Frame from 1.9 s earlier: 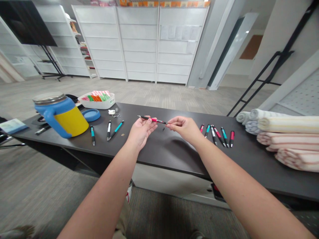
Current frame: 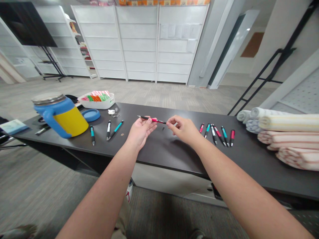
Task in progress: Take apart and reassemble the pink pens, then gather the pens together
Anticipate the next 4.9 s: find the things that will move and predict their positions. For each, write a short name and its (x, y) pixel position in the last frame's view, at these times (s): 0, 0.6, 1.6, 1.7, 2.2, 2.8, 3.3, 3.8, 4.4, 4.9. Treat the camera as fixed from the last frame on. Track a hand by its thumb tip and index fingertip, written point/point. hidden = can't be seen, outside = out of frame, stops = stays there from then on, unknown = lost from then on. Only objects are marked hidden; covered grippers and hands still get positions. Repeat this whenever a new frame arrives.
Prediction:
pink pen barrel: (154, 119) (154, 120) (154, 120) (154, 120) (153, 120) (156, 122) (155, 121) (153, 118) (156, 123) (160, 124)
black pen grip section: (144, 118) (144, 118) (144, 118) (144, 118) (144, 118) (148, 114) (146, 114) (154, 113) (162, 119) (165, 122)
small metal pen tip: (163, 128) (163, 128) (163, 128) (163, 128) (163, 128) (163, 128) (163, 128) (163, 128) (172, 119) (170, 119)
left hand: (152, 118)/(149, 118) (152, 118)/(149, 119) (153, 119)/(150, 119) (153, 119)/(150, 119) (153, 119)/(150, 119) (156, 119)/(153, 116) (154, 118)/(151, 117) (155, 120)/(156, 116) (158, 124)/(160, 120) (162, 127)/(164, 125)
right hand: (167, 125)/(167, 125) (167, 126)/(168, 125) (168, 125)/(168, 126) (167, 126)/(168, 126) (167, 126)/(168, 126) (164, 133)/(164, 131) (164, 131)/(163, 132) (164, 131)/(162, 125) (172, 120)/(172, 118) (172, 121)/(171, 119)

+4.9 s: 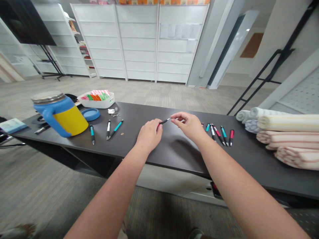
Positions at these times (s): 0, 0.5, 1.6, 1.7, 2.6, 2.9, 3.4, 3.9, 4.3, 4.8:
pink pen barrel: (160, 123) (163, 126) (167, 129) (167, 129) (153, 127) (157, 127) (155, 124) (153, 124) (152, 124) (151, 124)
black pen grip section: (164, 121) (166, 124) (169, 128) (169, 128) (149, 117) (155, 119) (149, 116) (146, 115) stops
left hand: (162, 126)/(163, 124) (165, 128)/(162, 131) (167, 131)/(164, 132) (167, 132)/(164, 132) (155, 118)/(156, 121) (160, 121)/(160, 123) (155, 117)/(155, 118) (151, 116)/(151, 117) (150, 115)/(150, 118) (151, 115)/(144, 108)
right hand: (171, 120)/(171, 118) (170, 124)/(170, 122) (170, 127)/(172, 131) (170, 127)/(172, 132) (169, 124)/(174, 129) (168, 127)/(173, 132) (167, 129)/(171, 132) (161, 136)/(162, 136) (161, 135)/(160, 136) (158, 141)/(158, 138)

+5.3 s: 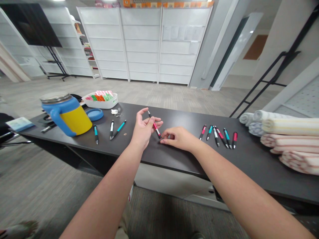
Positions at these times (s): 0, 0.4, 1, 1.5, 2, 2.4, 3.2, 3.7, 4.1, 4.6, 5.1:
pink pen barrel: (155, 126) (155, 124) (159, 122) (162, 125) (164, 125) (164, 125) (166, 126) (168, 128) (167, 127) (168, 128) (170, 126)
black pen grip section: (150, 115) (149, 115) (152, 116) (153, 117) (155, 118) (156, 119) (158, 120) (159, 121) (157, 120) (154, 118) (152, 119)
thin white ink refill: hidden hidden hidden hidden hidden hidden hidden hidden (163, 125) (162, 124) (165, 119)
left hand: (156, 117)/(148, 110) (156, 116)/(146, 109) (154, 115)/(157, 115) (158, 117)/(158, 119) (161, 119)/(161, 120) (162, 120)/(163, 120) (164, 122)/(165, 122) (164, 123)/(165, 122) (162, 121)/(162, 121) (158, 118)/(158, 118) (158, 119)/(158, 120)
right hand: (161, 143)/(162, 140) (161, 141)/(163, 141) (164, 126)/(163, 133) (165, 124)/(164, 132) (165, 124)/(165, 128) (164, 126)/(168, 129) (164, 127)/(166, 131) (163, 128)/(166, 129) (165, 127)/(165, 132) (166, 128)/(166, 133) (167, 124)/(165, 129)

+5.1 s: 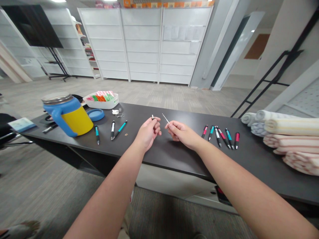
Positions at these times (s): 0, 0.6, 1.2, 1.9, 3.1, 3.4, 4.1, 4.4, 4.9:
pink pen barrel: (171, 126) (170, 125) (172, 127) (174, 130) (173, 128) (172, 126) (167, 127) (165, 126) (159, 124)
black pen grip section: (154, 119) (160, 129) (163, 131) (164, 133) (165, 132) (164, 130) (158, 120) (155, 122) (152, 124)
thin white ink refill: (166, 119) (176, 116) (178, 117) (180, 118) (179, 117) (179, 121) (171, 131) (171, 130) (170, 126)
left hand: (159, 119)/(159, 120) (173, 130)/(170, 130) (173, 131)/(172, 136) (174, 134)/(175, 139) (173, 133)/(174, 137) (171, 131)/(172, 132) (162, 127)/(165, 124) (161, 127)/(164, 124) (158, 127)/(158, 125)
right hand: (168, 124)/(167, 129) (170, 123)/(167, 124) (177, 118)/(177, 121) (177, 119)/(178, 124) (176, 121)/(176, 124) (177, 120)/(178, 122) (171, 133)/(172, 135) (172, 133)/(173, 135) (175, 130)/(175, 131)

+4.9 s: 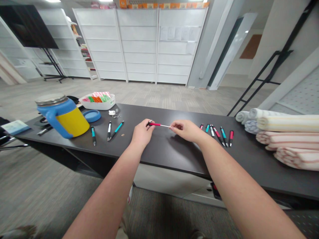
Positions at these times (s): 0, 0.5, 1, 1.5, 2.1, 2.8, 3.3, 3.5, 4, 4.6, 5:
pink pen barrel: (156, 124) (158, 124) (161, 126) (162, 128) (159, 127) (159, 128) (162, 127) stops
thin white ink refill: (166, 126) (169, 116) (168, 120) (165, 127) (166, 127) (167, 128) (166, 125) (165, 124) (163, 127) (163, 129) (163, 131)
left hand: (154, 127)/(155, 125) (156, 127)/(157, 125) (161, 129)/(159, 125) (156, 125)/(156, 124) (154, 122)/(153, 123) (155, 130)/(154, 127) (160, 129)/(160, 130) (156, 125)/(155, 126) (157, 126)/(157, 127) (158, 128)/(158, 129) (159, 130)/(159, 131)
right hand: (170, 129)/(171, 131) (174, 122)/(172, 125) (166, 127)/(167, 128) (163, 133)/(166, 134) (164, 136)/(165, 131) (167, 134)/(169, 135) (165, 129)/(166, 132) (169, 127)/(167, 130) (168, 129)/(165, 132) (167, 131)/(163, 135) (168, 133)/(165, 136)

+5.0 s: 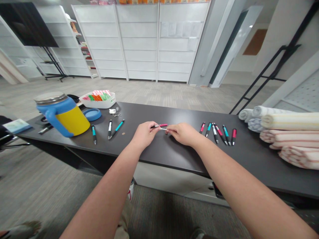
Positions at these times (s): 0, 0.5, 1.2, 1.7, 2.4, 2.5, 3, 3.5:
left hand: (160, 128)/(160, 129) (161, 127)/(161, 128) (162, 129)/(163, 129) (161, 130)/(162, 130) (159, 128)/(157, 123) (158, 128)/(157, 125) (158, 128)/(158, 127) (158, 128)/(159, 128)
right hand: (169, 131)/(166, 135) (167, 129)/(165, 132) (165, 129)/(165, 131) (167, 129)/(166, 131) (173, 125)/(173, 125) (175, 125)/(174, 126) (172, 127)/(172, 128) (172, 128)/(172, 129)

